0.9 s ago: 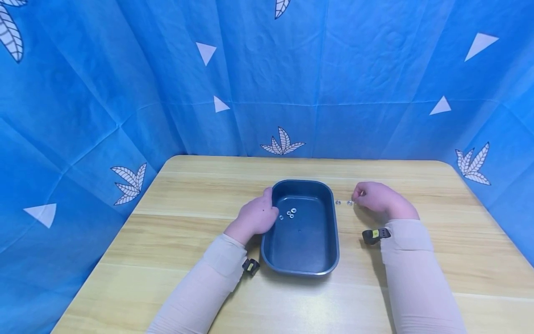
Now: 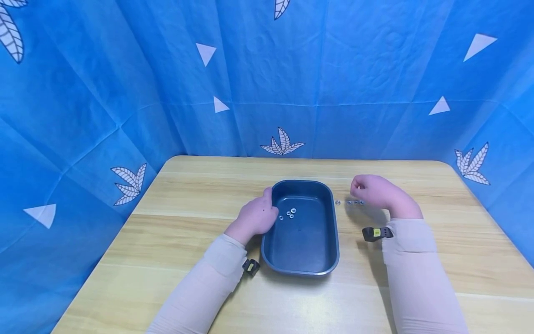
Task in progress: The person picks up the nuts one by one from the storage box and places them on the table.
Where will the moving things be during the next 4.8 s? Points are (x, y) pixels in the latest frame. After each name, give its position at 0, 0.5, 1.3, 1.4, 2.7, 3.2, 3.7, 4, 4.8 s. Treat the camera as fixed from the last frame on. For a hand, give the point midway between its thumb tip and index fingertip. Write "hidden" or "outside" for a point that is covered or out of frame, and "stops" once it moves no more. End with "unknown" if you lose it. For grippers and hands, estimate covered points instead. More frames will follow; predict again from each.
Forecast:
right hand: (351, 193) (348, 189) (337, 188) (336, 188) (303, 200) (287, 211) (284, 214) (283, 217) (284, 226)

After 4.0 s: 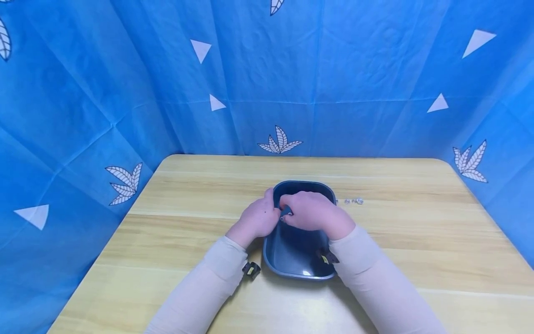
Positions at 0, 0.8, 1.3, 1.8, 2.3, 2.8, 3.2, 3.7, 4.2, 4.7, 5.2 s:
small silver hex nut: hidden hidden (291, 228) (295, 232) hidden hidden hidden hidden hidden (303, 221) (322, 208)
right hand: (280, 217) (282, 226) (290, 228) (294, 230) (296, 233) (299, 235) (296, 236) (297, 233) (298, 228) (307, 221) (326, 208)

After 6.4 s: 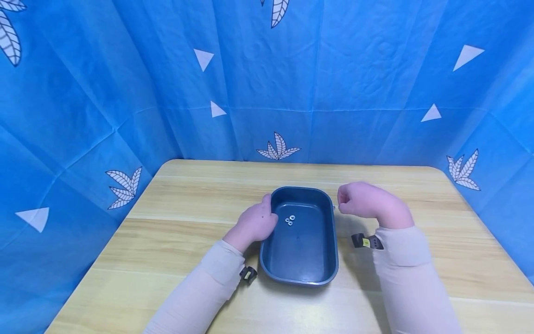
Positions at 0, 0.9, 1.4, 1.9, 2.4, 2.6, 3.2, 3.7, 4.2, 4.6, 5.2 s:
right hand: (344, 208) (335, 216) (333, 216) (336, 213) (335, 207) (331, 207) (320, 210) (301, 216) (289, 220) stops

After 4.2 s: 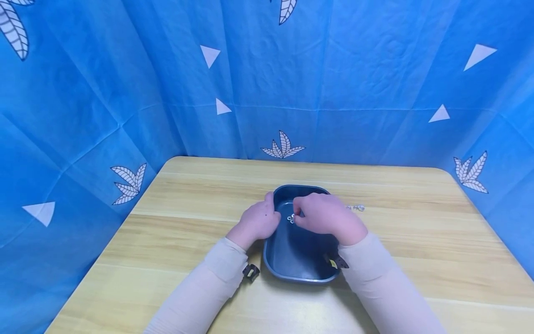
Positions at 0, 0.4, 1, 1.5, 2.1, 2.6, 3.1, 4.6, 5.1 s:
larger silver hex nut: (293, 215) (293, 215) (293, 215) (293, 215) (296, 217) (301, 222) (303, 225) hidden hidden
right hand: (294, 220) (292, 222) (291, 223) (291, 222) (294, 223) (299, 226) (303, 227) (305, 235) (303, 233)

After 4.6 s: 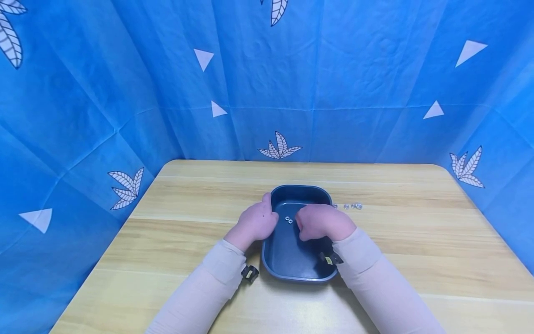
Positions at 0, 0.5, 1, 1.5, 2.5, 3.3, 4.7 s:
right hand: (303, 234) (300, 233) (302, 229) (306, 226) (319, 218) (333, 215) (348, 212)

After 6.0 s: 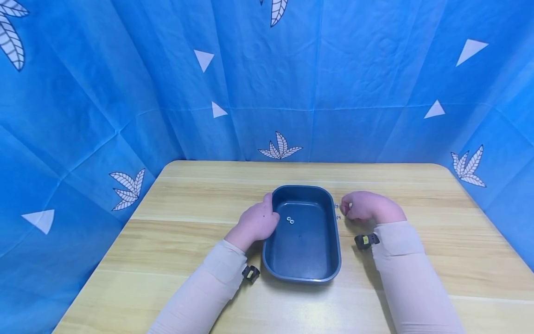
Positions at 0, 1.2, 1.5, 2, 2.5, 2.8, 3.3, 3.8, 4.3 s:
right hand: (347, 217) (342, 205) (338, 204) (326, 207) (313, 211) (307, 215) (300, 221) (294, 226) (291, 227)

